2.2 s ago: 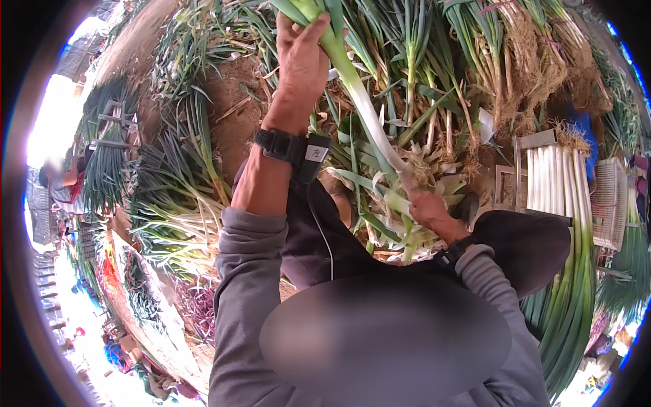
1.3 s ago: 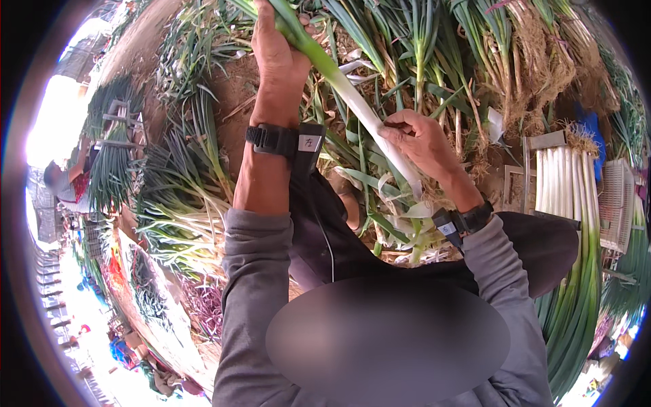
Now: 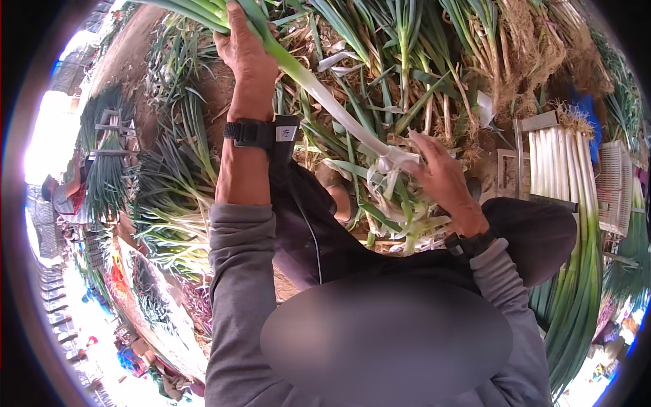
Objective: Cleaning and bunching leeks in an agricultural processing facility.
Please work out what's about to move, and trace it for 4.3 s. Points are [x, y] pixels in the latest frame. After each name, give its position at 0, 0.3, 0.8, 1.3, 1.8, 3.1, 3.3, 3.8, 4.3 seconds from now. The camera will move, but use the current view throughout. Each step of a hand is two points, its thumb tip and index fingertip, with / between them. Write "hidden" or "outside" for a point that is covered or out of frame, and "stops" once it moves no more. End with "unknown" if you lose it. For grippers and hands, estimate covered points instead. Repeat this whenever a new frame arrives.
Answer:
long peeled leek: [293, 69] [296, 57] [260, 52] [246, 40] [246, 42] [262, 34] [253, 31] [391, 11] [617, 99]
left hand: [235, 3]/[236, 11] [222, 10]/[238, 9] [210, 28]/[241, 16] [193, 31]/[230, 5] [208, 29]/[237, 18] [212, 36]/[223, 33] [224, 29]/[236, 24] [287, 8]/[307, 7] [447, 43]/[449, 44]
right hand: [410, 163]/[416, 140] [408, 154]/[409, 134] [410, 147]/[406, 134] [411, 141]/[410, 122] [384, 153]/[382, 138] [441, 159]/[422, 146] [387, 128]/[388, 121] [471, 23]/[454, 11] [604, 85]/[600, 78]

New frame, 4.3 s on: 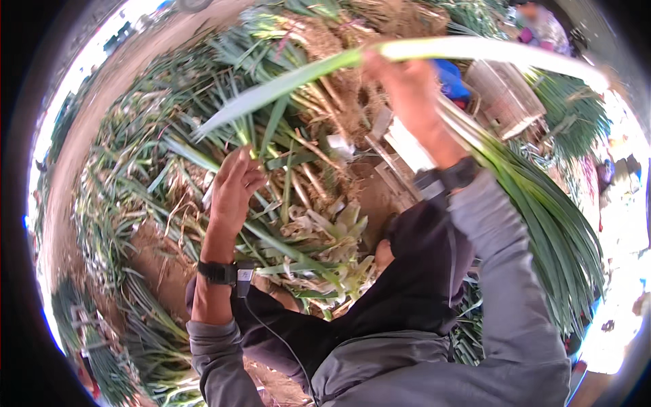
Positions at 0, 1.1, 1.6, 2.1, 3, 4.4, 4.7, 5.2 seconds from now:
long peeled leek: [392, 51] [519, 151] [524, 155] [521, 159] [503, 143] [502, 148] [505, 153] [506, 150]
left hand: [241, 155]/[250, 147] [469, 124]/[467, 119] [470, 127]/[468, 122] [472, 129]/[467, 126] [468, 128]/[466, 125] [465, 129]/[463, 126] stops
right hand: [367, 58]/[364, 53] [531, 165]/[532, 156] [540, 173]/[536, 158] [541, 182]/[539, 170] [520, 161]/[517, 148] [554, 194]/[560, 191] [550, 214]/[553, 217] [558, 192]/[564, 190]

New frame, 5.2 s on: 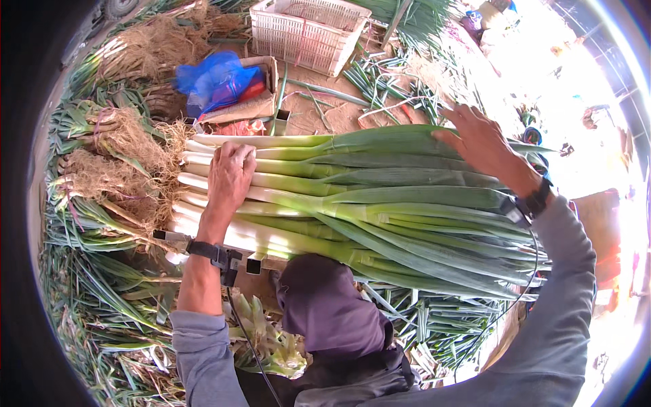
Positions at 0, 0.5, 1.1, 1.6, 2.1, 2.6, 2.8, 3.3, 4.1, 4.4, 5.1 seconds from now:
long peeled leek: [325, 140] [325, 143] [318, 141] [298, 147] stops
long peeled leek: [320, 171] [320, 171] [320, 171] [320, 171] [320, 171] [320, 171] [320, 171] [320, 171] [325, 188] [330, 180] [331, 190]
left hand: [252, 156]/[251, 150] [252, 157]/[251, 151] [253, 155]/[252, 149] [257, 155]/[254, 145] [265, 153]/[259, 140] [222, 215]/[216, 208] [222, 212]/[216, 205] [220, 208]/[216, 206] [244, 208]/[235, 193] [255, 211]/[244, 191] [277, 216]/[276, 197]
right hand: [441, 141]/[450, 125] [443, 145]/[450, 138] [437, 154]/[433, 153] [364, 191]/[358, 138] [346, 216]/[323, 181] [339, 212]/[320, 178] [336, 211]/[317, 178] [352, 205]/[329, 182] [346, 210]/[337, 193] [355, 198]/[344, 177] [363, 207]/[349, 181]

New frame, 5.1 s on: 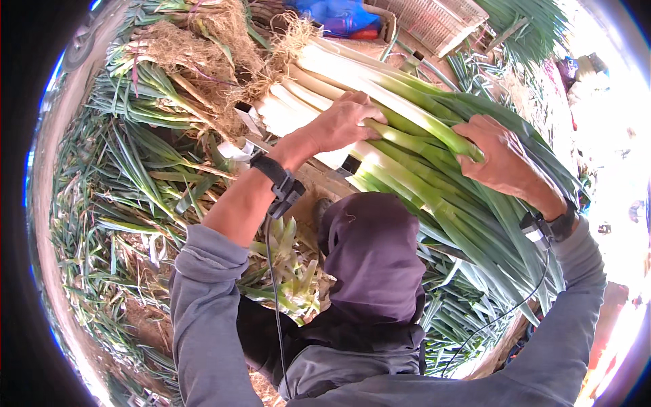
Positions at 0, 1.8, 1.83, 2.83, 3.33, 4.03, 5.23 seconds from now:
long peeled leek: [442, 132] [419, 143] [419, 144] [438, 135] [438, 135] [438, 135] hidden
left hand: [377, 137]/[380, 121] [316, 127]/[318, 109] [314, 128]/[316, 111] [316, 132]/[317, 105] [311, 131]/[314, 101] [310, 127]/[316, 98] [133, 375]/[126, 363]
right hand: [466, 157]/[463, 131] [442, 167]/[434, 138] [442, 167]/[434, 138] [419, 173]/[418, 151] [464, 232]/[487, 178] [453, 229]/[476, 172] [247, 321]/[224, 308]

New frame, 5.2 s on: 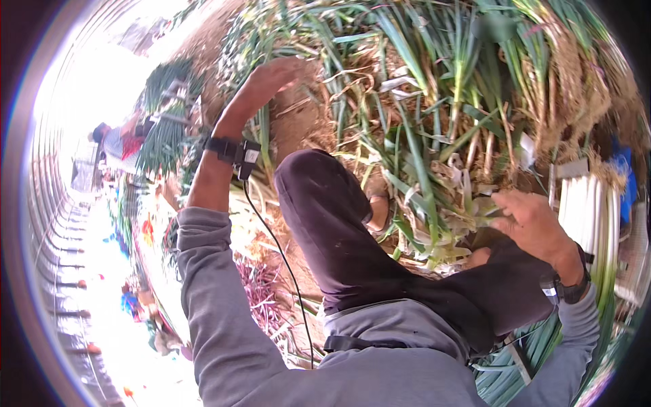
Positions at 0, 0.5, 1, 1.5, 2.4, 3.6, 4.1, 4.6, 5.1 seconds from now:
thick leek with a yellowed leaf: [264, 132] [264, 132] [254, 145] [257, 143] [272, 117] [380, 60] [396, 38] [434, 48] [430, 61]
slender leek with dark leaves: hidden hidden hidden hidden [304, 137] [373, 123] stops
left hand: [299, 72]/[303, 64] [305, 195]/[305, 198] [285, 184]/[272, 185] [292, 187]/[282, 191] [327, 141]/[327, 145] [328, 33]/[353, 33] [380, 23]/[403, 28] [418, 40]/[430, 36] [428, 50]/[424, 41]
right hand: [499, 223]/[500, 198] [479, 231]/[477, 214] [495, 228]/[490, 215] [494, 224]/[493, 212] [489, 218]/[488, 203] [438, 181]/[442, 161] [456, 173]/[453, 169] [445, 75]/[452, 63] [427, 90]/[438, 69]

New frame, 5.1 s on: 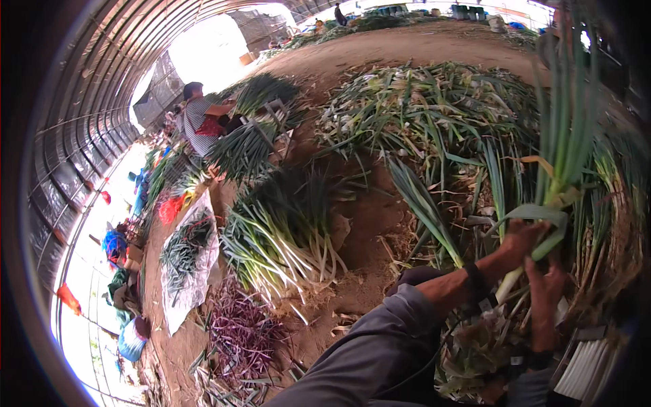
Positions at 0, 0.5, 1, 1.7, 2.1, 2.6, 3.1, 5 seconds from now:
thick leek with a yellowed leaf: [539, 229] [487, 196] [511, 226] [522, 226] [506, 212] [496, 207] [482, 194] [459, 177]
left hand: [541, 218]/[538, 207] [501, 184]/[498, 167] [503, 174]/[514, 174] [524, 192]/[523, 179] [506, 169]/[503, 155] [492, 161]/[481, 148] [471, 151]/[465, 144] [436, 139]/[456, 148]
right hand: [530, 255]/[540, 238] [483, 337]/[488, 333] [514, 249]/[519, 238] [513, 262]/[515, 259] [507, 298]/[511, 296] [492, 333]/[501, 324] [493, 298]/[506, 285] [497, 296]/[513, 267]

